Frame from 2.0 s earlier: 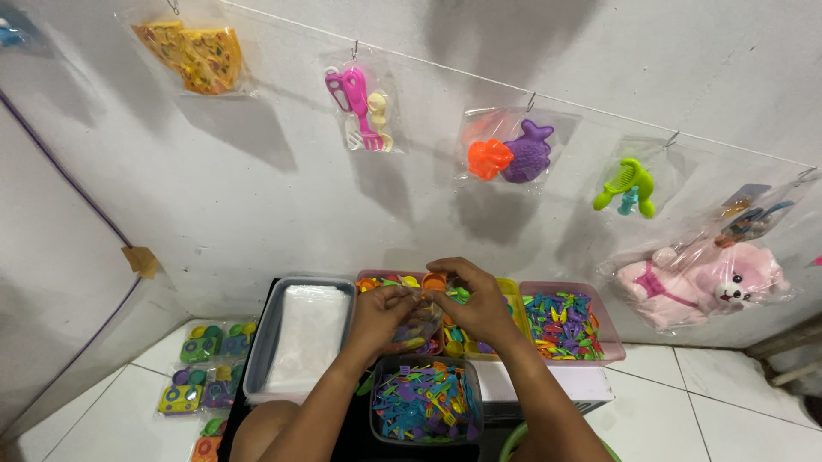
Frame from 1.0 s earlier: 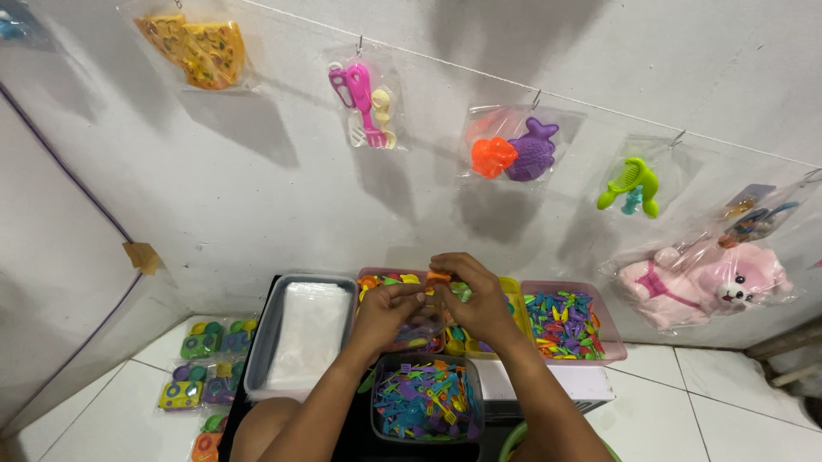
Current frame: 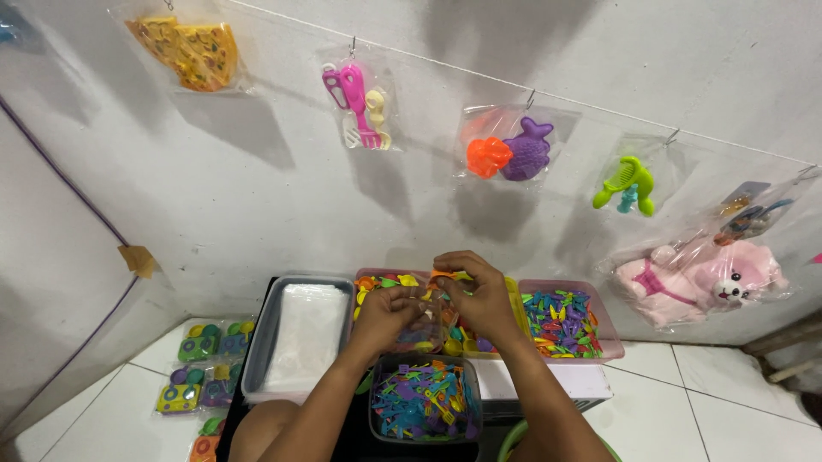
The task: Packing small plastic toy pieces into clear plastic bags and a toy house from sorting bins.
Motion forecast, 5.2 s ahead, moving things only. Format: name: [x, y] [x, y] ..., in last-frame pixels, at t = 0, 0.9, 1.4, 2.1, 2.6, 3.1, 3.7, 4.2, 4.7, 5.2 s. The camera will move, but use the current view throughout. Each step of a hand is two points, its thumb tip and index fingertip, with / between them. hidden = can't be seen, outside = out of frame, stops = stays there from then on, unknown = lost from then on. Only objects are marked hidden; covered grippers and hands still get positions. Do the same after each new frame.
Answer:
clear bag with orange toy stove set: [421, 326] [422, 328] [423, 329] [423, 329] [424, 330] [424, 330] [430, 328] [436, 325] [438, 318] [444, 308]
small orange toy pot: [441, 278] [434, 281] [436, 283] [434, 289] [436, 289] [438, 287] [438, 286] [435, 296] [426, 281] [433, 276]
left hand: [422, 311]/[425, 295] [424, 316]/[427, 297] [424, 317]/[428, 299] [423, 316]/[425, 299] [426, 316]/[429, 298] [425, 311]/[429, 294] [430, 316]/[430, 295] [430, 321]/[429, 289] [427, 315]/[426, 295] [430, 327]/[433, 313]
right hand: [440, 280]/[435, 267] [432, 288]/[425, 270] [431, 289]/[426, 269] [434, 295]/[425, 283] [435, 291]/[430, 281] [440, 295]/[433, 275] [441, 290]/[437, 276] [443, 283]/[438, 289] [444, 275]/[463, 228] [454, 264]/[455, 265]

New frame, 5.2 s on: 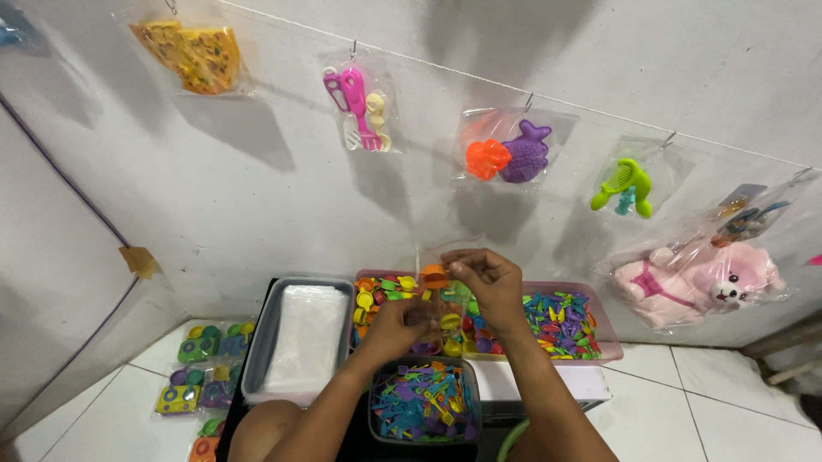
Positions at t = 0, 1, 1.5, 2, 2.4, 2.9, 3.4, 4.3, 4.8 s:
small orange toy pot: [433, 276] [439, 300] [437, 290] [437, 298] [441, 300] [440, 300] [436, 305] [434, 299] [420, 292]
left hand: [430, 328]/[433, 313] [436, 331]/[439, 313] [438, 324]/[440, 303] [439, 321]/[441, 296] [436, 329]/[435, 299] [437, 324]/[437, 300] [437, 321]/[435, 301] [444, 316]/[432, 293] [423, 285]/[423, 275]
right hand: [454, 264]/[455, 265] [470, 252]/[470, 252] [446, 271]/[446, 271] [447, 267]/[444, 268] [454, 262]/[447, 260] [451, 266]/[443, 271] [438, 291]/[437, 286] [448, 269]/[439, 267] [438, 283]/[437, 276]

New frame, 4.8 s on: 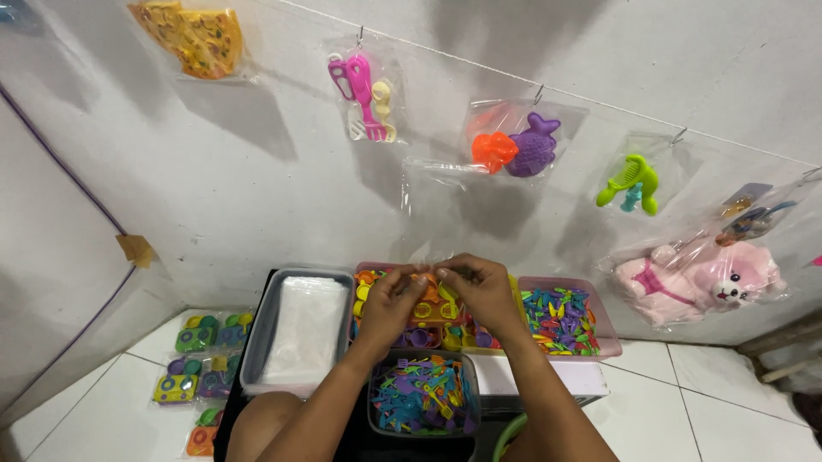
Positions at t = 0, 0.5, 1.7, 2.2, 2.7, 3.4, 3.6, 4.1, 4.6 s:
clear bag with orange toy stove set: [432, 295] [415, 284] [422, 284] [430, 287] [465, 327] [522, 347] [507, 352] [492, 347] [513, 351]
small orange toy pot: [423, 285] [409, 281] [413, 280] [421, 280] [450, 316] [503, 329] [488, 334] [477, 328] [498, 338]
left hand: [425, 278]/[425, 267] [402, 265]/[405, 269] [401, 262]/[399, 256] [403, 264]/[403, 255] [429, 290]/[429, 273] [462, 286]/[457, 280] [453, 294]/[448, 287] [466, 360]/[465, 334] [488, 381]/[483, 352]
right hand: [441, 276]/[439, 269] [421, 309]/[432, 252] [451, 259]/[466, 245] [457, 265]/[462, 255] [487, 293]/[493, 281] [527, 279]/[524, 274] [520, 284]/[517, 283] [525, 294]/[527, 276] [523, 365]/[530, 341]

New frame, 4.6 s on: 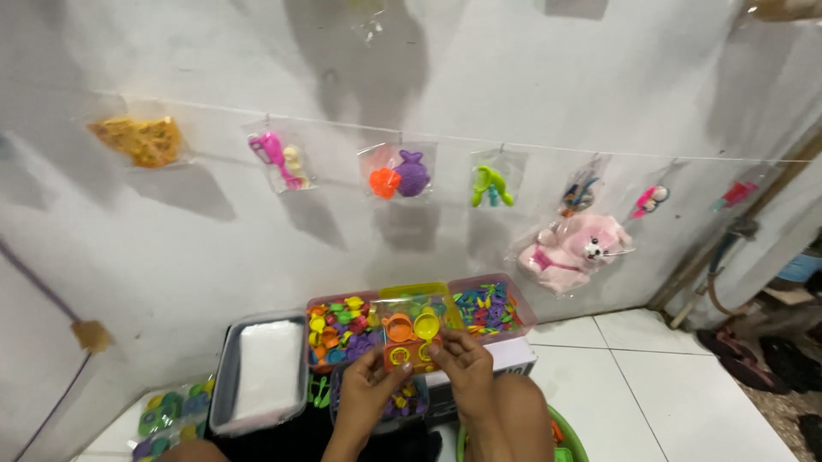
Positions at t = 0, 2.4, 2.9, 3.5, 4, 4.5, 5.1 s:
clear bag with orange toy stove set: [411, 336] outside [167, 459] [109, 447] stops
small orange toy pot: [398, 329] outside [160, 446] [107, 434] stops
empty clear plastic bag: hidden hidden hidden hidden hidden [215, 386] [257, 373]
left hand: [405, 371]/[401, 350] outside outside [206, 452]/[213, 436] [220, 417]/[236, 412] [179, 395]/[188, 387] [245, 377]/[257, 354]

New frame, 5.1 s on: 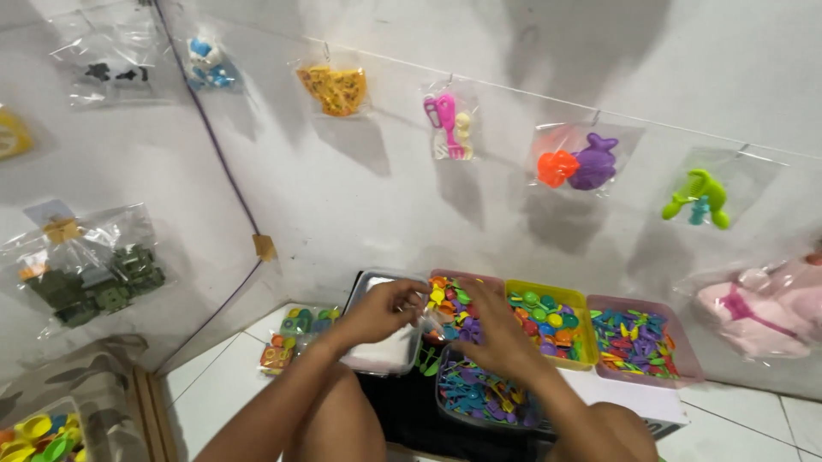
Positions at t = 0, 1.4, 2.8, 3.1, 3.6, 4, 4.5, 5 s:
empty clear plastic bag: [425, 314] [471, 324] [424, 291] [424, 301] [413, 313] [380, 305] [437, 314] [457, 283]
purple toy stove: hidden hidden outside outside outside outside outside [720, 336]
left hand: [413, 315]/[429, 292] [475, 327]/[475, 319] [415, 302]/[412, 308] [409, 318]/[408, 317] [400, 329]/[403, 327] [369, 316]/[372, 320] [419, 326]/[423, 324] [453, 291]/[457, 292]
right hand: [459, 347]/[462, 283] [450, 342]/[466, 312] [671, 452]/[666, 448] outside outside outside outside [708, 354]/[729, 325]

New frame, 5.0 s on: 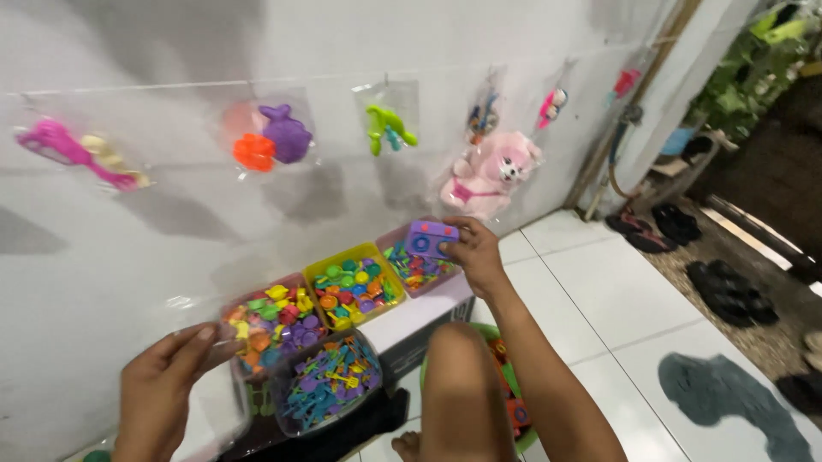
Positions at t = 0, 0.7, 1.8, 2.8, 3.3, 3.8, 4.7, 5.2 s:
empty clear plastic bag: [205, 327] [232, 319] [250, 335] [260, 343] [262, 349] [258, 355] [257, 353] [254, 365]
purple toy stove: [432, 240] [285, 253] [237, 280] [240, 289] [242, 294] [243, 296] [245, 289] [246, 281]
left hand: [203, 338]/[215, 334] [228, 337]/[237, 328] [242, 311]/[250, 312] [250, 316]/[258, 318] [254, 318]/[262, 320] [261, 324]/[267, 323] stops
right hand: [444, 251]/[446, 221] [300, 250]/[296, 216] [260, 277]/[248, 255] [266, 286]/[247, 267] [263, 292]/[241, 276] [268, 296]/[244, 282] [272, 287]/[250, 274] [270, 279]/[251, 260]

